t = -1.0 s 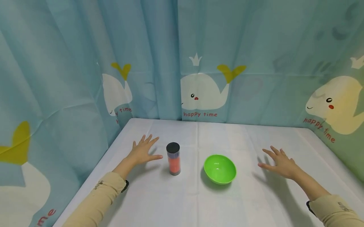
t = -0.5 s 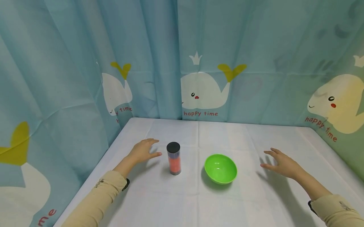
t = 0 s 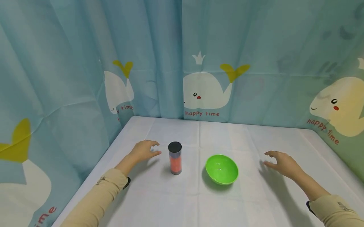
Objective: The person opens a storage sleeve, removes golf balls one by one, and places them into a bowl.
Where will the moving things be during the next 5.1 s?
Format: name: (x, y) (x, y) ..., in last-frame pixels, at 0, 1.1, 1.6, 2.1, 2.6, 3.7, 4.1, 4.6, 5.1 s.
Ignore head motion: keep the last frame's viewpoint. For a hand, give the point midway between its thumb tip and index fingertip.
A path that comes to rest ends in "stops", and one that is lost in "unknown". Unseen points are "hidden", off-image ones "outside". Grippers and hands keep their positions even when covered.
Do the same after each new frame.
left hand: (159, 149) (162, 146) (164, 145) (164, 147) (164, 151) (175, 159) (178, 162) stops
right hand: (265, 160) (259, 156) (252, 156) (243, 155) (236, 154) (225, 154) (223, 152) (221, 151) (216, 151)

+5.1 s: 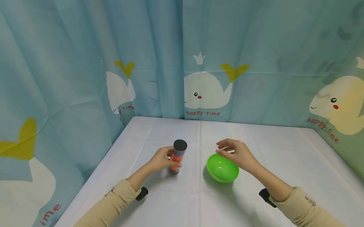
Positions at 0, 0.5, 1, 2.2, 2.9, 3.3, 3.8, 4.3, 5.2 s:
clear plastic tube: (177, 158) (184, 155) (188, 153) (193, 154) (192, 155) (192, 155) (193, 151) (193, 151) (190, 150)
black round cap: (180, 145) (194, 144) (202, 145) (211, 149) (210, 151) (210, 150) (211, 144) stops
blue golf ball: (179, 151) (189, 148) (196, 149) (203, 152) (203, 153) (202, 152) (203, 148) (202, 148) (198, 148)
orange golf ball: (177, 159) (182, 156) (186, 154) (191, 155) (190, 156) (189, 155) (191, 152) (191, 151) (187, 151)
orange golf ball: (175, 168) (177, 166) hidden hidden hidden hidden hidden hidden (179, 152)
left hand: (181, 159) (188, 158) (193, 156) (199, 157) (198, 158) (197, 156) (199, 153) (198, 152) (195, 151)
right hand: (217, 150) (217, 147) (214, 146) (209, 149) (209, 152) (209, 150) (210, 145) (211, 143) (212, 146)

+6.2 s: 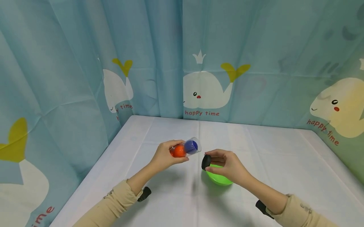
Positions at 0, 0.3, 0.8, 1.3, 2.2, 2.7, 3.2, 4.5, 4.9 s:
black round cap: (206, 162) (202, 168) (196, 175) (192, 184) (189, 188) (191, 188) (192, 191) stops
blue golf ball: (191, 147) (189, 147) (187, 146) (184, 145) (184, 147) stops
left hand: (187, 151) (184, 151) (182, 151) (180, 150) (181, 153) stops
right hand: (205, 164) (202, 169) (195, 176) (191, 185) (188, 189) (190, 190) (193, 194) (195, 193) (196, 192)

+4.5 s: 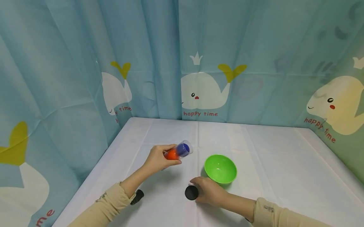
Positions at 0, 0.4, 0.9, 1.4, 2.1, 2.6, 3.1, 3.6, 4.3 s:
clear plastic tube: (177, 152) (176, 152) (178, 149) (182, 148) (185, 151) stops
blue golf ball: (183, 150) (182, 150) (184, 147) (189, 146) (194, 149) (197, 152) (199, 153) (197, 153) (208, 155)
orange golf ball: (173, 154) (172, 153) (173, 150) (178, 149) (181, 152) (183, 152) (186, 152) (185, 151) (194, 151)
orange golf ball: (167, 156) (166, 155) (168, 152) hidden hidden hidden hidden hidden (183, 149)
left hand: (179, 154) (179, 154) (180, 151) (184, 150) (189, 152) (191, 154) (194, 154) (192, 153) (190, 151)
right hand: (194, 193) (196, 192) (199, 183) (203, 172) (207, 155) (207, 150) stops

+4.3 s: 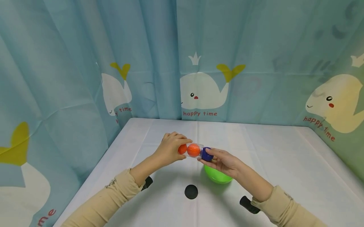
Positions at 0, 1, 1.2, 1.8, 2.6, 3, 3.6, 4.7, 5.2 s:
blue golf ball: (207, 154) (209, 155) (209, 156) (210, 160) (213, 159) (215, 160) (215, 163) (215, 170) (214, 171)
orange golf ball: (193, 150) (182, 150) (181, 150) (179, 149) stops
right hand: (205, 150) (206, 151) (205, 152) (205, 157) (207, 161) (209, 162) (211, 166) (211, 172) (212, 174)

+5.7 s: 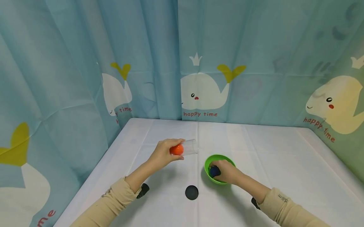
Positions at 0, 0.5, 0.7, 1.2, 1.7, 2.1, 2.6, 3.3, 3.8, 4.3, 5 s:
clear plastic tube: (179, 149) (180, 150) (181, 149) (181, 150) (180, 151) (180, 152) (181, 154) (185, 153) (187, 152) (187, 150) (185, 146)
orange golf ball: (177, 149) (178, 150) (178, 150) (178, 151) (179, 151) (179, 152) (179, 154) (183, 153) (185, 152) (186, 150) (194, 148)
right hand: (212, 174) (213, 173) (212, 171) (214, 165) (215, 159) (214, 155) (211, 155) (208, 154) (206, 154) (208, 153) (204, 152)

